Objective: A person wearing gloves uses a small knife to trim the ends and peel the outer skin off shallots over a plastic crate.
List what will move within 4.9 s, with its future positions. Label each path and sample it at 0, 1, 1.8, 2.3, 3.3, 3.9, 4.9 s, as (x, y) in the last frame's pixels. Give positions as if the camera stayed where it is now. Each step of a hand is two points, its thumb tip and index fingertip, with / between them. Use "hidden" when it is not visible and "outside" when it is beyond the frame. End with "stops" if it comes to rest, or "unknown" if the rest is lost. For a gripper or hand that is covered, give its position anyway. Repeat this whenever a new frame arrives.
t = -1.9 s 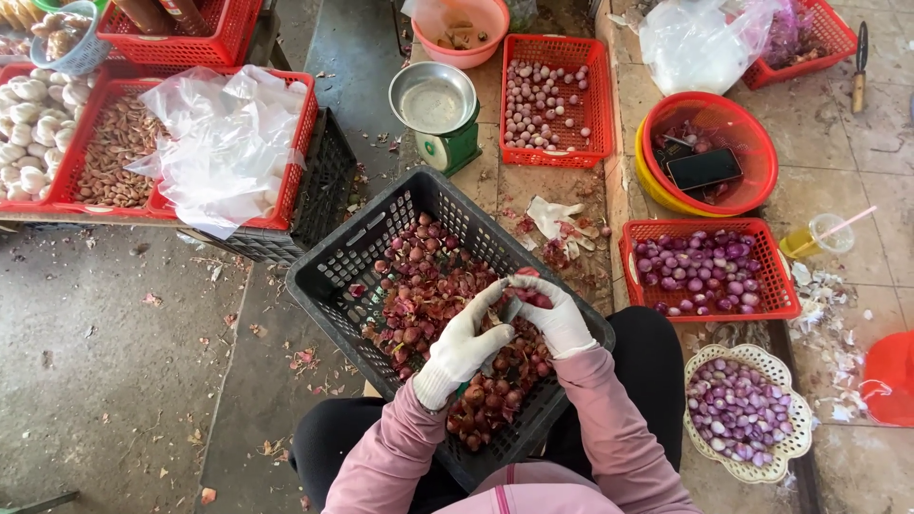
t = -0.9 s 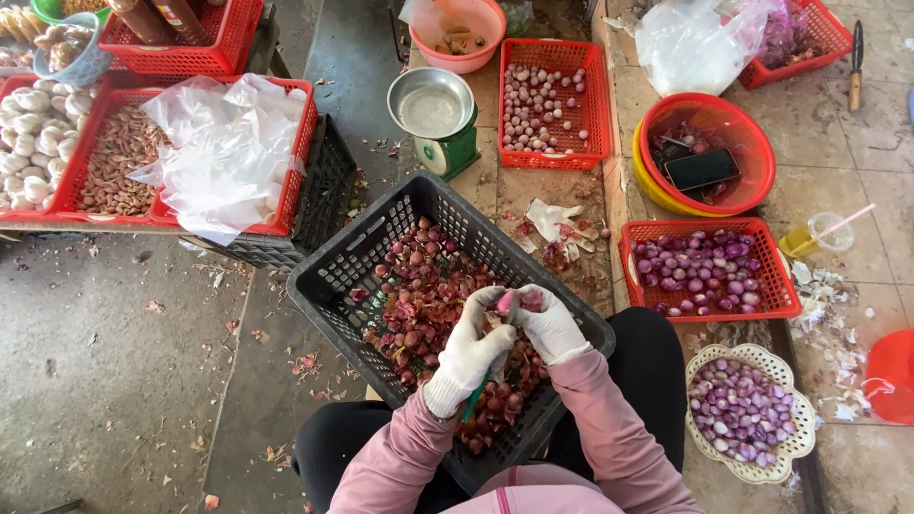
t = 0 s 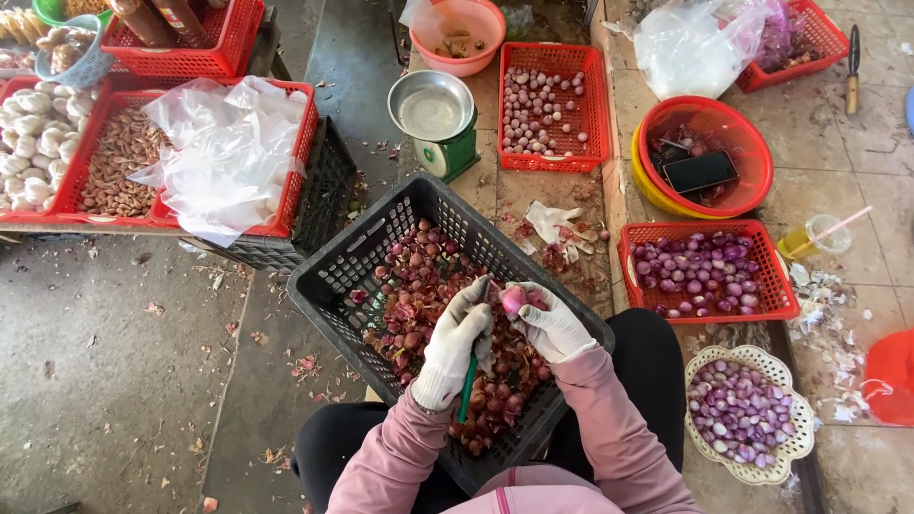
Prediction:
left hand: (484, 312)/(488, 286) (485, 312)/(486, 284) (488, 315)/(485, 284) (494, 321)/(496, 283) (508, 337)/(505, 292) (491, 320)/(494, 284) (492, 326)/(498, 284)

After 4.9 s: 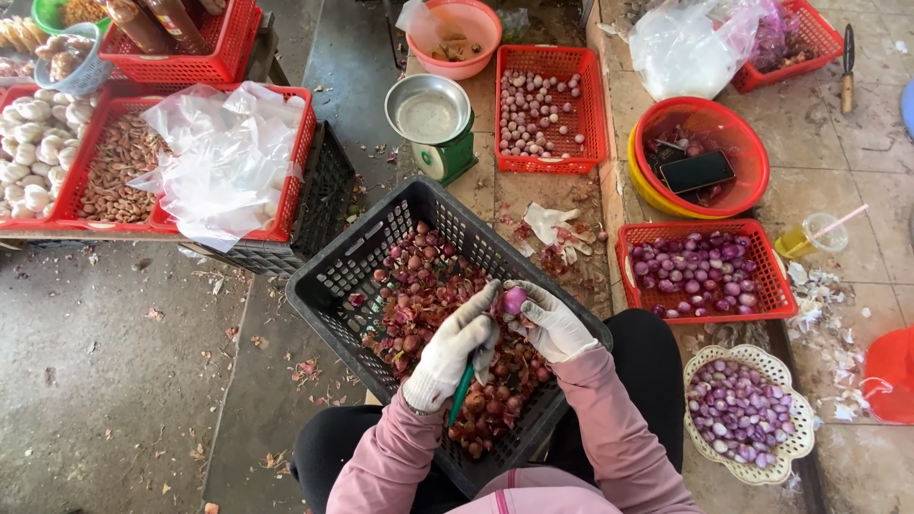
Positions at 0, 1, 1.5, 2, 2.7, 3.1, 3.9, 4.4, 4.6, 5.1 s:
small knife with green handle: (474, 358) (494, 348) (496, 345) (494, 346) (474, 354) (475, 349) (492, 346) (496, 347) (478, 348) (492, 347)
left hand: (489, 328)/(495, 286) (514, 333)/(509, 289) (523, 334)/(510, 283) (519, 331)/(513, 288) (490, 319)/(490, 289) (498, 314)/(487, 280) (518, 336)/(509, 295) (516, 338)/(511, 291) (495, 315)/(487, 281) (517, 333)/(513, 292)

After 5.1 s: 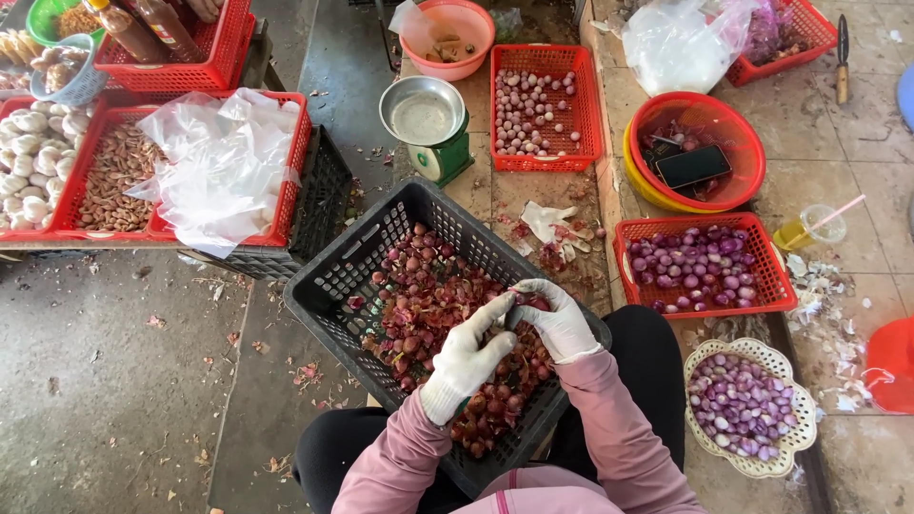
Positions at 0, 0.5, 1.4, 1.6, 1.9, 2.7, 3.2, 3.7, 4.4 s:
small knife with green handle: (490, 347) (482, 366) (469, 343) (477, 346) (488, 352) (490, 351) (483, 355) (485, 361) (494, 340)
small purple shallot: hidden hidden (518, 288) (512, 294) (513, 297) (515, 297) (507, 306) (510, 297) (516, 295)
left hand: (514, 332)/(509, 291) (505, 340)/(497, 289) (473, 316)/(474, 285) (483, 318)/(478, 286) (507, 331)/(497, 288) (510, 338)/(500, 290) (501, 332)/(500, 312) (507, 339)/(490, 286) (515, 330)/(505, 290)
right hand: (510, 308)/(517, 283) (516, 307)/(513, 286) (525, 295)/(524, 279) (522, 298)/(521, 281) (516, 302)/(518, 287) (512, 300)/(518, 292) (514, 303)/(507, 289) (521, 300)/(518, 281) (514, 300)/(516, 289)

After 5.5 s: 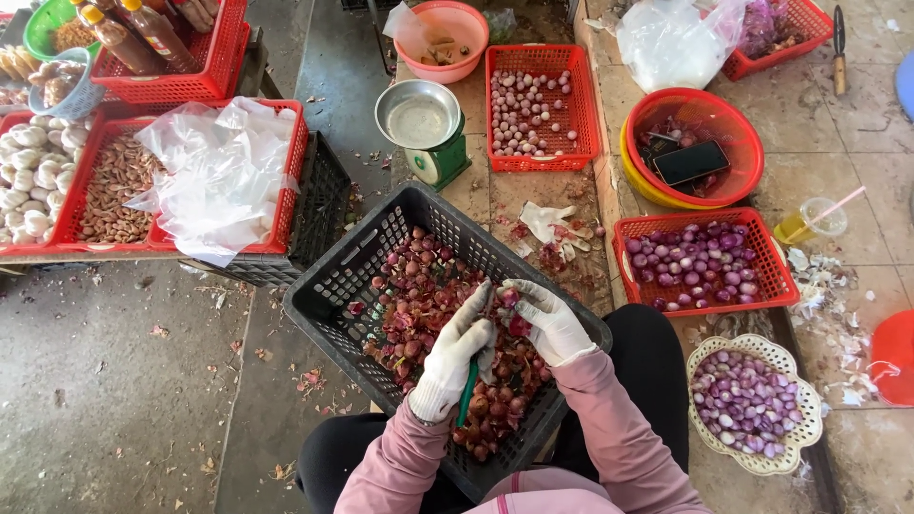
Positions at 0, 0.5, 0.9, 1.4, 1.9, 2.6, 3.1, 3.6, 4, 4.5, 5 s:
left hand: (488, 329)/(486, 290) (499, 339)/(499, 296) (495, 340)/(502, 295) (495, 342)/(502, 297) (491, 336)/(504, 295) (493, 333)/(493, 289) (503, 349)/(505, 301) (500, 341)/(501, 298) (500, 343)/(502, 297) (486, 326)/(497, 292) (481, 322)/(478, 290)

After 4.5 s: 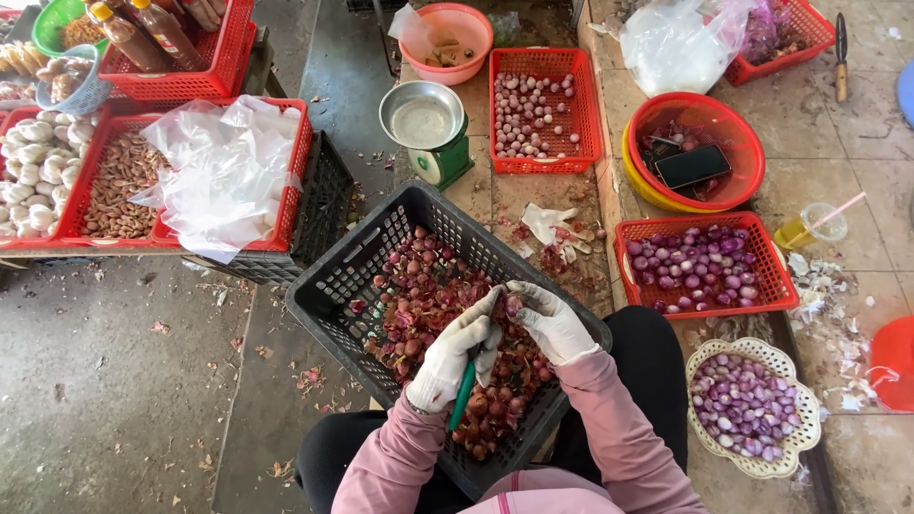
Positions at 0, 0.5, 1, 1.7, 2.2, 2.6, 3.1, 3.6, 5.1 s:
small knife with green handle: (473, 361) (476, 354) (477, 354) (479, 361) (468, 350) (465, 343) (460, 343) (459, 340) (485, 361)
left hand: (488, 325)/(500, 291) (483, 320)/(481, 289) (491, 321)/(487, 291) (498, 336)/(493, 286) (477, 316)/(476, 281) (472, 313)/(462, 279) (470, 305)/(459, 271) (469, 306)/(462, 274) (501, 338)/(496, 292)
right hand: (517, 307)/(514, 286) (519, 304)/(515, 285) (521, 306)/(516, 289) (523, 305)/(517, 287) (636, 262)/(632, 248) (501, 315)/(496, 288) (495, 346)/(480, 323) (475, 326)/(472, 319) (518, 299)/(518, 292)

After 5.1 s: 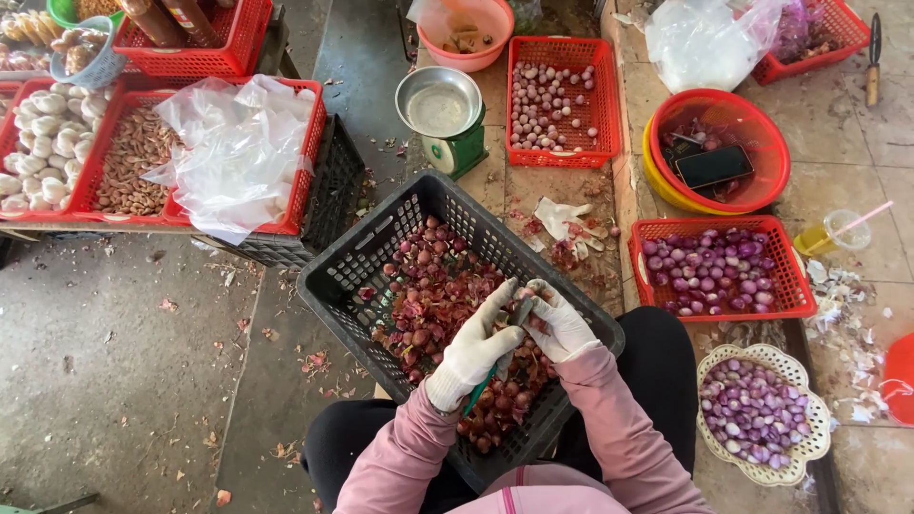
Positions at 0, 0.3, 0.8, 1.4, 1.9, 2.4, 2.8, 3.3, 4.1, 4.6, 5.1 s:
left hand: (516, 335)/(512, 287) (515, 326)/(511, 294) (509, 314)/(506, 284) (524, 326)/(519, 282) (515, 330)/(515, 290) (512, 324)/(510, 285) (521, 333)/(512, 285) (520, 336)/(522, 292) (519, 332)/(516, 283) (525, 331)/(522, 290) (506, 318)/(499, 280)

